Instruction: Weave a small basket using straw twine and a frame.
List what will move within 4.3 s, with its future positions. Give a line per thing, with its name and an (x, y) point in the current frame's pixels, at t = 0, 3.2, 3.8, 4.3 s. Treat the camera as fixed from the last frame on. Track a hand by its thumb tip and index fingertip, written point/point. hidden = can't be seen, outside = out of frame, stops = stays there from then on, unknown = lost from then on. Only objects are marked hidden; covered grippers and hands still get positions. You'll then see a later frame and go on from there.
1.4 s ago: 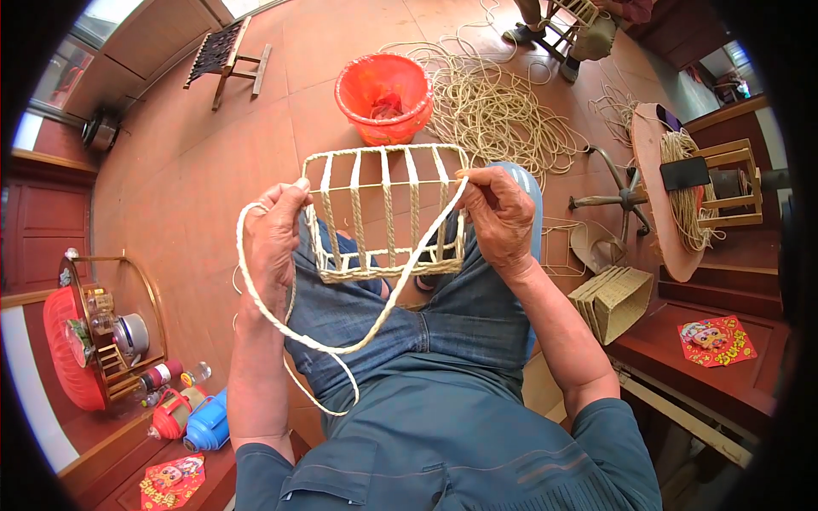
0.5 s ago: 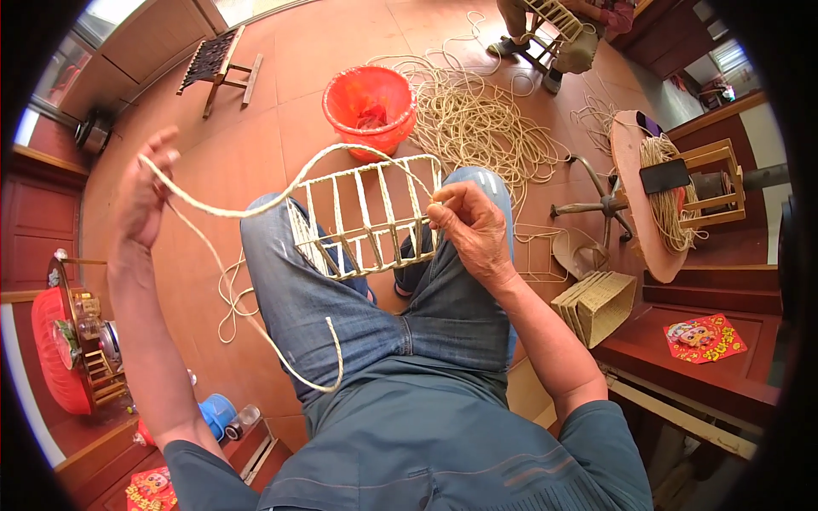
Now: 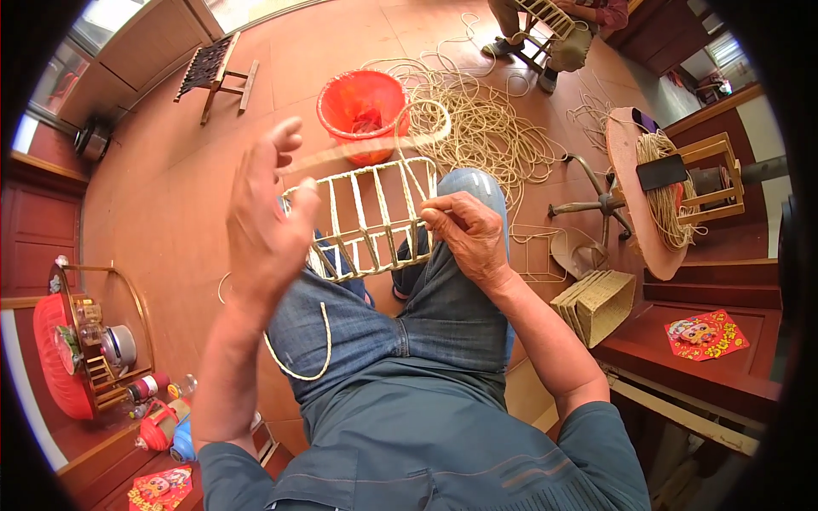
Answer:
length of straw twine: (358, 148) (160, 215) (470, 306) (452, 289)

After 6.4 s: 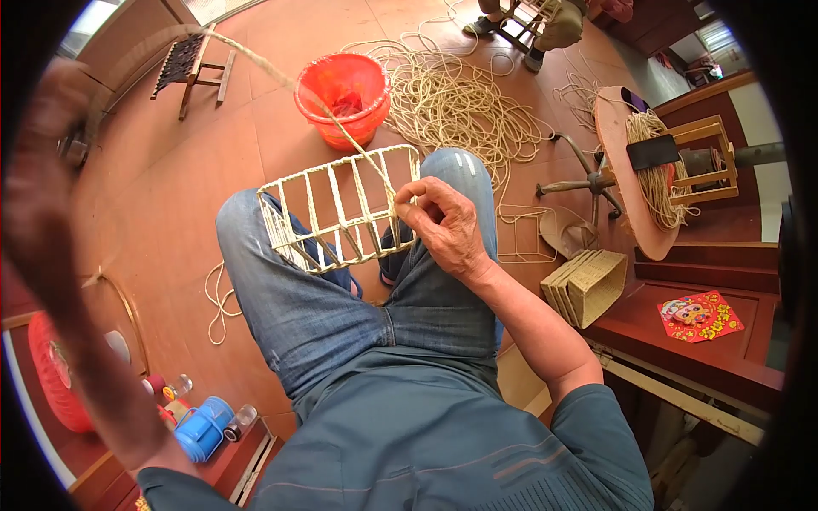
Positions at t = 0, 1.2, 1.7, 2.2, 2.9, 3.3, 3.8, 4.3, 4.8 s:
length of straw twine: (262, 64) (384, 159) (394, 184) (391, 185) (389, 173) (376, 244) (165, 240) (184, 144) (362, 236)
left hand: (132, 158)/(135, 152) (391, 241)/(385, 192) (396, 251)/(394, 234) (383, 241)/(378, 238) (385, 223)/(389, 218) (355, 262)/(360, 239) (54, 283)/(57, 237) unknown

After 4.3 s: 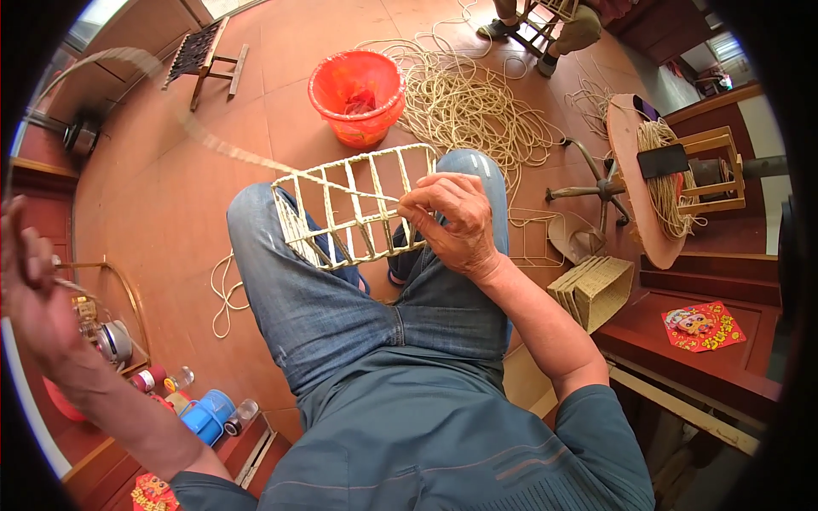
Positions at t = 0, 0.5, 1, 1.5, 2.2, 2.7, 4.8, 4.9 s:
length of straw twine: (198, 134) (376, 233) (366, 209) (360, 210) (183, 253) (144, 136) (167, 142) (242, 87)
right hand: (405, 210)/(410, 203) (413, 220)/(408, 207) (421, 217)/(411, 208) (420, 214)/(413, 209) (403, 222)/(407, 210) (404, 212)/(408, 200) stops

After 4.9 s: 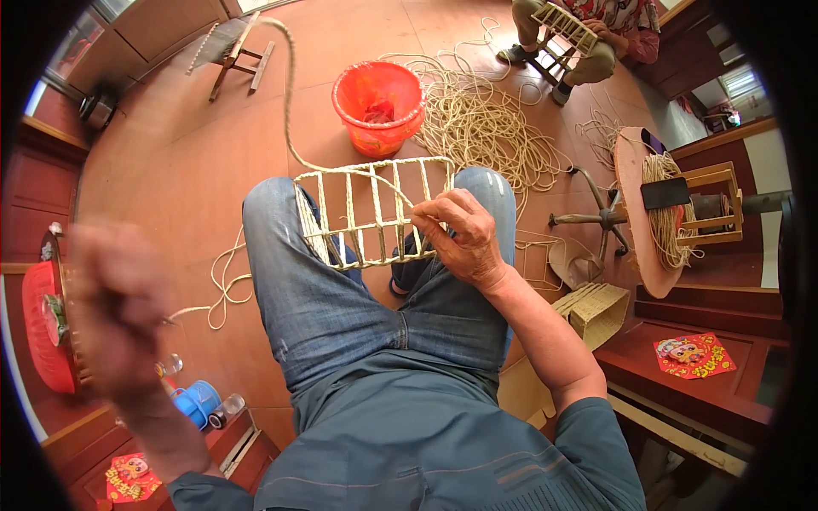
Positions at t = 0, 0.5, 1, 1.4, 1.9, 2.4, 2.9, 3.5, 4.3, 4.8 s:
length of straw twine: (289, 77) (488, 271) (512, 283) (513, 281) (515, 281) (259, 235) (146, 199) (435, 231) (449, 295) (183, 229)
left hand: (95, 243)/(115, 273) (413, 269)/(410, 236) (430, 247)/(423, 238) (426, 259)/(417, 246) (419, 250)/(414, 250) (167, 253)/(191, 280) unknown
right hand: (419, 220)/(421, 212) (421, 222)/(424, 217) (424, 222)/(430, 221) (433, 230)/(430, 223) (435, 231)/(430, 221) (415, 230)/(425, 222) (414, 223)/(422, 219) (419, 226)/(420, 220) (421, 235)/(419, 217) (410, 227)/(419, 222)

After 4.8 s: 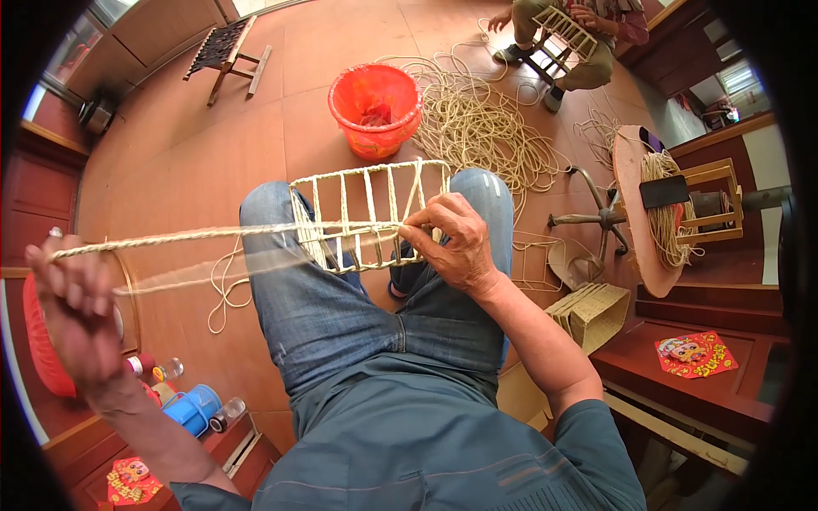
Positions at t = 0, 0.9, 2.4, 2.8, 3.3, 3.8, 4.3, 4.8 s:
length of straw twine: (179, 235) (336, 200) (337, 174) (348, 198) (344, 201) (338, 200) (343, 200) (355, 193)
left hand: (37, 253)/(58, 283) (307, 250)/(311, 234) (404, 263)/(406, 289) (418, 306)/(412, 325) (404, 316)/(394, 346) (421, 355)/(394, 368) (426, 358)/(400, 369) (416, 356)/(390, 369)
right hand: (406, 230)/(415, 225) (411, 229)/(415, 224) (410, 236)/(408, 228) (406, 230)/(412, 225) (423, 238)/(417, 224) (404, 236)/(418, 226) stops

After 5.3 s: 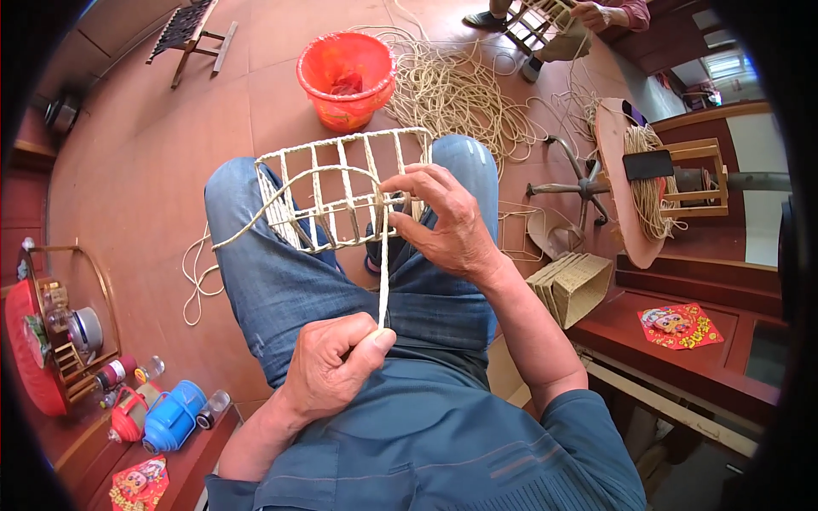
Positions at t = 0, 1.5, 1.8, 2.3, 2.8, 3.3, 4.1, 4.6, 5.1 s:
twine-wrapped basket frame: (344, 189) (373, 181) (346, 194) (331, 181) (338, 177) (366, 174) (361, 169) (344, 173) (337, 179)
length of straw twine: (320, 169) (301, 232) (289, 234) (276, 218) (272, 208) (323, 209) (300, 190) (283, 197) (278, 201)
red-handled scissors: hidden hidden hidden (238, 330) (223, 62) (517, 29) (225, 106) hidden hidden
left hand: (387, 337)/(364, 358) (309, 309)/(310, 310) (296, 319)/(299, 324) (226, 324)/(232, 326) (254, 50)/(241, 66) (533, 45)/(519, 56) (239, 122)/(220, 136) (247, 290)/(249, 300) (254, 290)/(257, 295)
right hand: (400, 214)/(391, 188) (433, 198)/(432, 189) (402, 215)/(403, 201) (384, 215)/(387, 201) (373, 213)/(380, 202) (377, 218)/(383, 203) (380, 212)/(389, 201) (380, 207)/(387, 198) (381, 204)/(388, 196)

